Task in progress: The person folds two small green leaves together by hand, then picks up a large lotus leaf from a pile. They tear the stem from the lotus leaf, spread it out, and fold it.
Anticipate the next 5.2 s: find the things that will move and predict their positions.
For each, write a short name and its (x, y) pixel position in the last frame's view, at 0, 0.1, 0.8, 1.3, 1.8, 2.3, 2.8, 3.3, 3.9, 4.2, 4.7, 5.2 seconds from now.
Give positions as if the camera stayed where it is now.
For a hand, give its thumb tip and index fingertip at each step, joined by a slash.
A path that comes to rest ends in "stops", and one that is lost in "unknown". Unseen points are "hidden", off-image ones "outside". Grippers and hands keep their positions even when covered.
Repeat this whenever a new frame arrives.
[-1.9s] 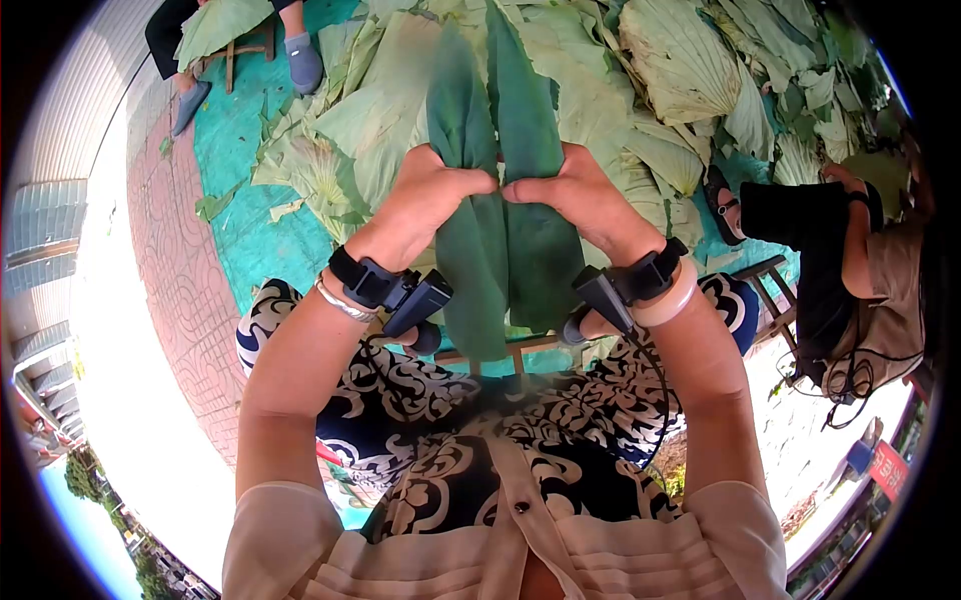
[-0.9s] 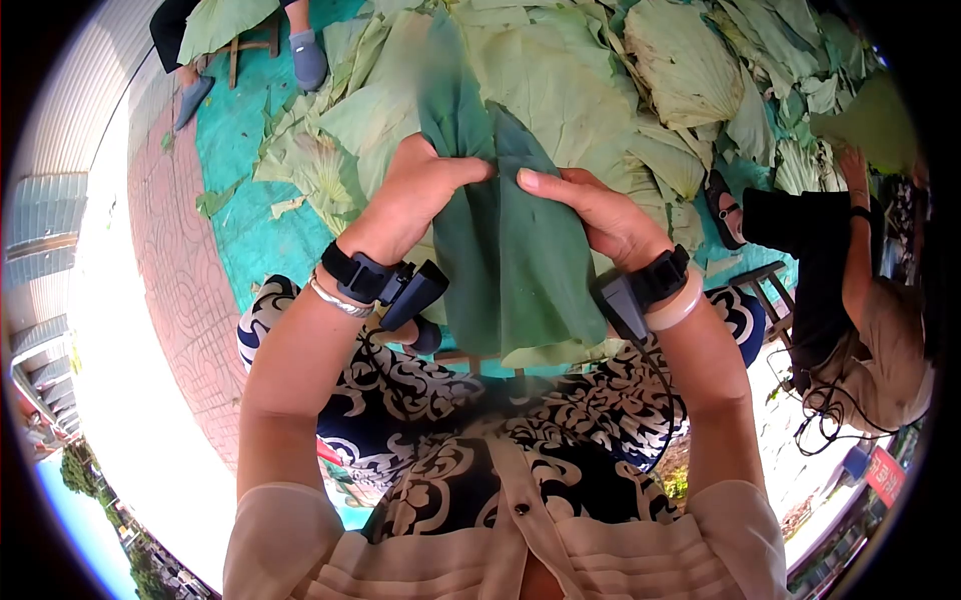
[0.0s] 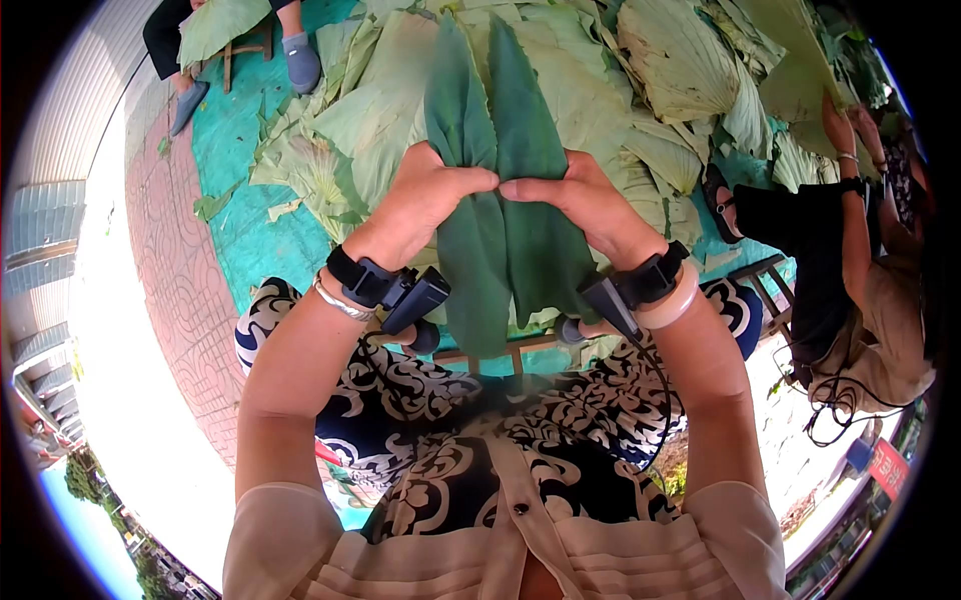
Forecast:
left hand: (493, 175)/(500, 157) (494, 178)/(499, 159) (499, 185)/(506, 160) (495, 182)/(498, 161) (493, 182)/(499, 162) (498, 183)/(505, 164) (493, 177)/(498, 162) (495, 179)/(500, 158) (487, 175)/(491, 162) (498, 149)/(495, 141) (490, 183)/(494, 172) (502, 175)/(505, 165)

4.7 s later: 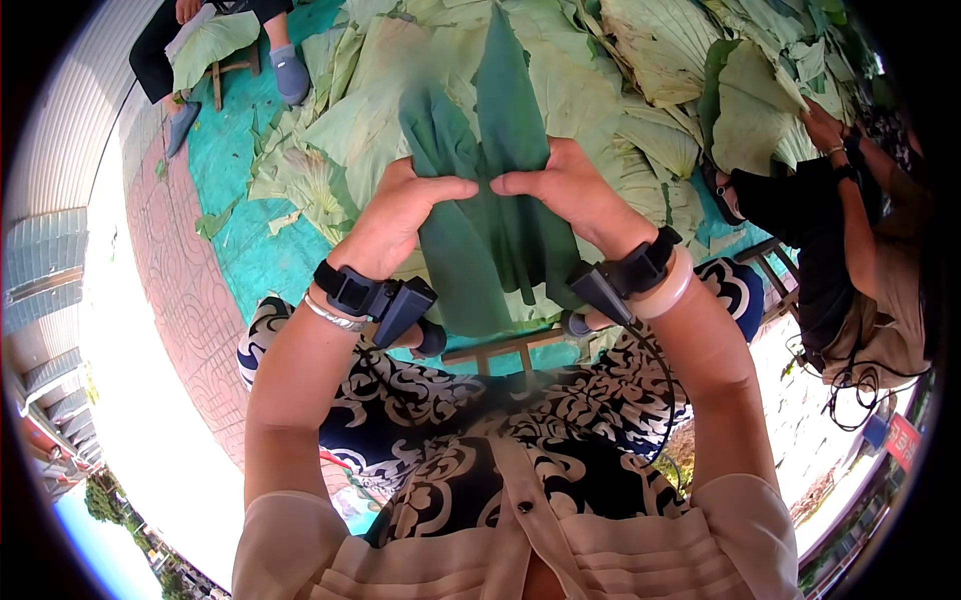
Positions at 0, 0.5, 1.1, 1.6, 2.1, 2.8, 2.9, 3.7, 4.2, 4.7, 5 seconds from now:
left hand: (474, 184)/(479, 172) (484, 175)/(488, 164) (473, 172)/(475, 151) stops

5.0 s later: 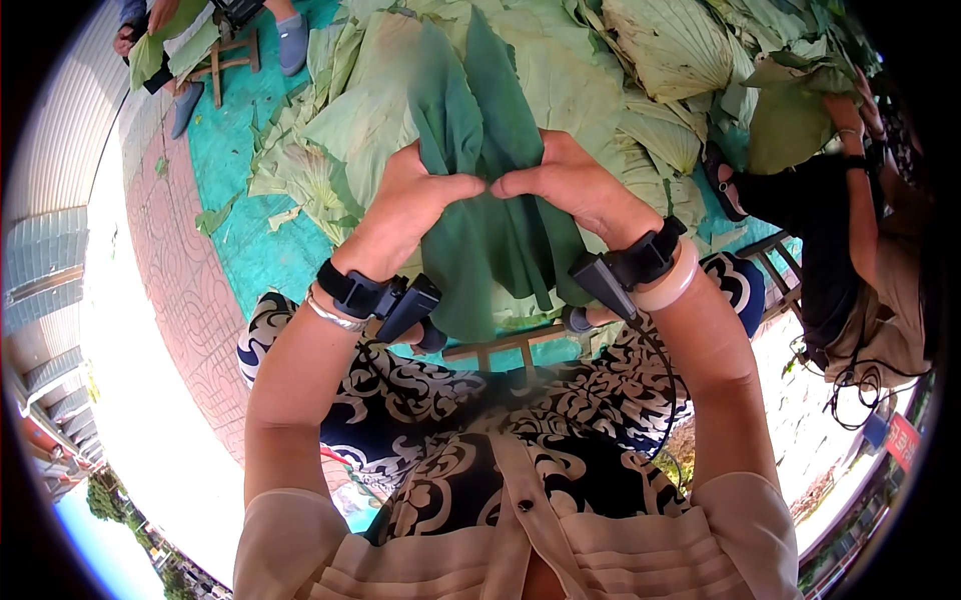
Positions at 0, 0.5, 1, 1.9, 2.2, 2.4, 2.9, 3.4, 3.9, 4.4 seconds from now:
left hand: (478, 181)/(481, 158) (474, 176)/(478, 154) (493, 170)/(496, 144) (484, 184)/(491, 158) (475, 181)/(481, 162) (470, 181)/(479, 165) (469, 189)/(479, 165) (473, 195)/(483, 172) (476, 186)/(483, 161) (475, 183)/(482, 162)
right hand: (500, 186)/(483, 164) (501, 180)/(486, 158) (504, 185)/(485, 155) (502, 186)/(487, 157) (499, 185)/(490, 152) (495, 199)/(485, 161) (505, 204)/(498, 185) (503, 204)/(497, 184) (508, 189)/(501, 172) (504, 192)/(498, 174)

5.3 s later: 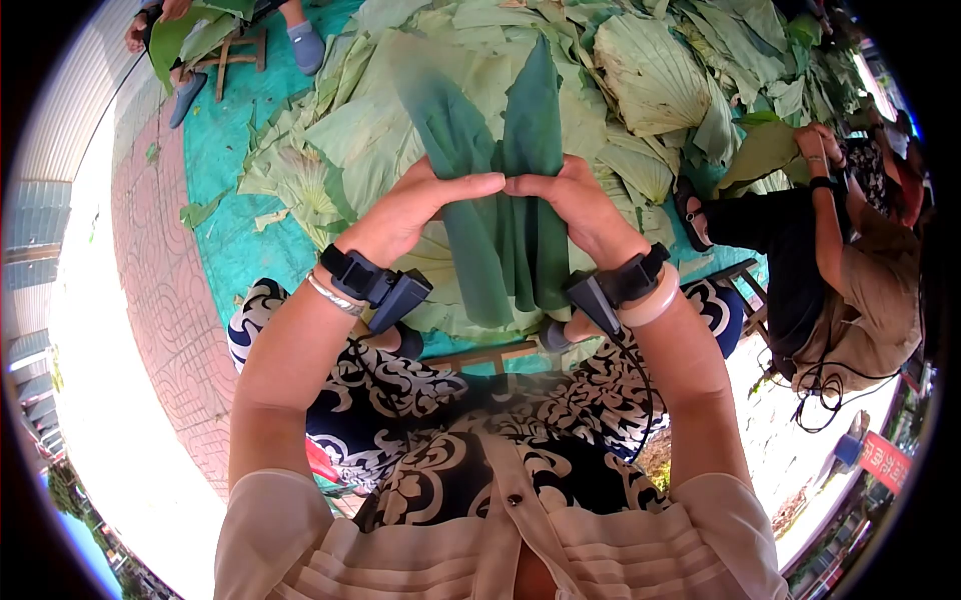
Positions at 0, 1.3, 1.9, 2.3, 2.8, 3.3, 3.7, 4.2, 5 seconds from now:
folded dark green leaf: (503, 201) (497, 202) (493, 196) (490, 177) (484, 195) (491, 191) (492, 199) (491, 202) (494, 194)
left hand: (497, 176)/(499, 168) (494, 197)/(501, 177) (486, 189)/(496, 169) (473, 162)/(479, 141) (472, 173)/(479, 152) (481, 179)/(486, 159) (484, 186)/(488, 169) (481, 184)/(486, 169) (483, 174)/(486, 153)
right hand: (513, 184)/(504, 172) (507, 187)/(503, 173) (503, 180)/(493, 167) (517, 174)/(494, 168) (493, 197)/(483, 180) (502, 191)/(494, 174) (505, 189)/(500, 176) (503, 192)/(496, 178) (507, 180)/(500, 178)

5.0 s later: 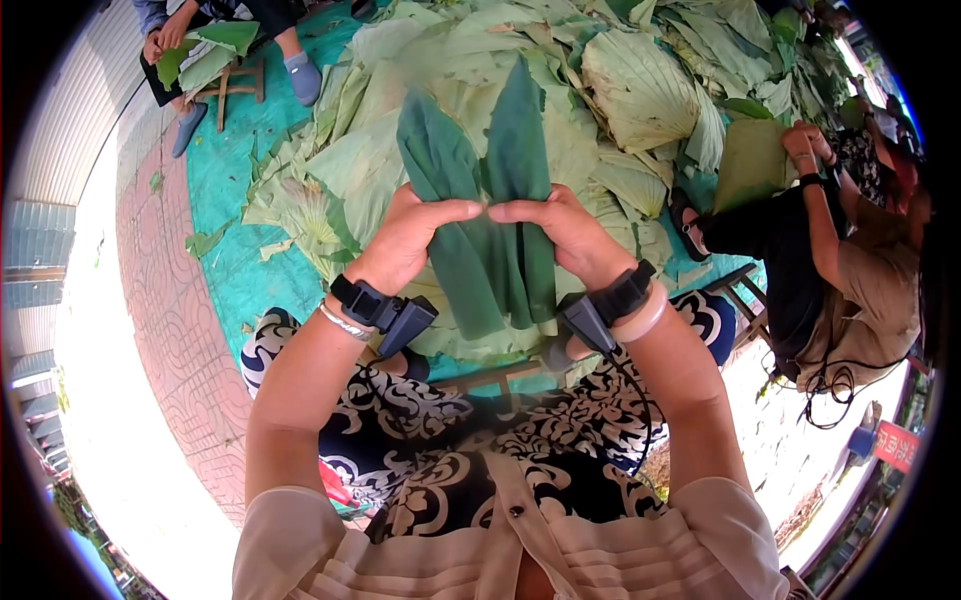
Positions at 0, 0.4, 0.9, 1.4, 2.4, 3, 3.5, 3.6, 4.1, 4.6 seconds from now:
left hand: (475, 206)/(477, 185) (472, 204)/(476, 184) (492, 223)/(496, 200) (478, 220)/(484, 200) (475, 213)/(476, 191) (480, 221)/(482, 195) (478, 213)/(480, 188) (478, 212)/(481, 186) (478, 220)/(480, 197) (476, 213)/(477, 185)
right hand: (498, 210)/(493, 207) (502, 206)/(493, 208) (502, 210)/(492, 208) (496, 220)/(485, 203) (497, 219)/(487, 196) (499, 227)/(485, 200) (502, 218)/(486, 193) (504, 217)/(487, 196) (496, 231)/(483, 205) (501, 217)/(482, 191)

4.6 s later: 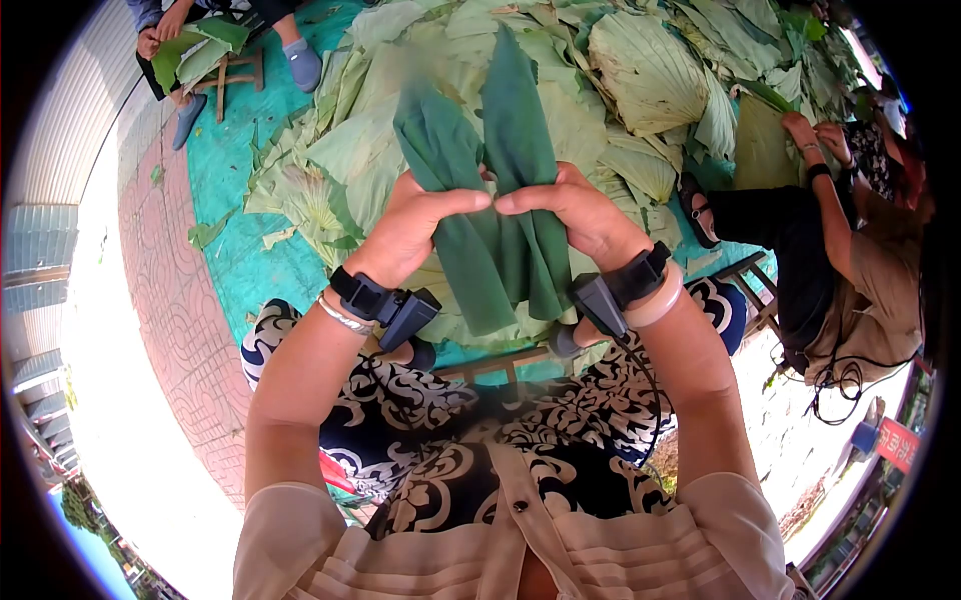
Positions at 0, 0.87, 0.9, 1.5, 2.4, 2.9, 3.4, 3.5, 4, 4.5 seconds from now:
folded dark green leaf: (494, 214) (492, 220) (491, 221) (486, 221) (497, 209) (488, 207) (482, 207) (482, 206) (477, 200) (484, 206)
left hand: (480, 197)/(481, 168) (487, 214)/(491, 184) (485, 215)/(489, 184) (474, 210)/(485, 188) (484, 192)/(484, 167) (468, 184)/(465, 159) (464, 181)/(460, 157) (462, 178)/(458, 157) (455, 175)/(454, 148) (450, 173)/(446, 143)
right hand: (507, 202)/(487, 175) (501, 208)/(491, 189) (501, 209)/(490, 190) (498, 217)/(487, 192) (505, 192)/(498, 185) (504, 179)/(493, 175) (496, 192)/(488, 178) (500, 191)/(492, 176) (491, 187)/(483, 168) (507, 188)/(496, 168)

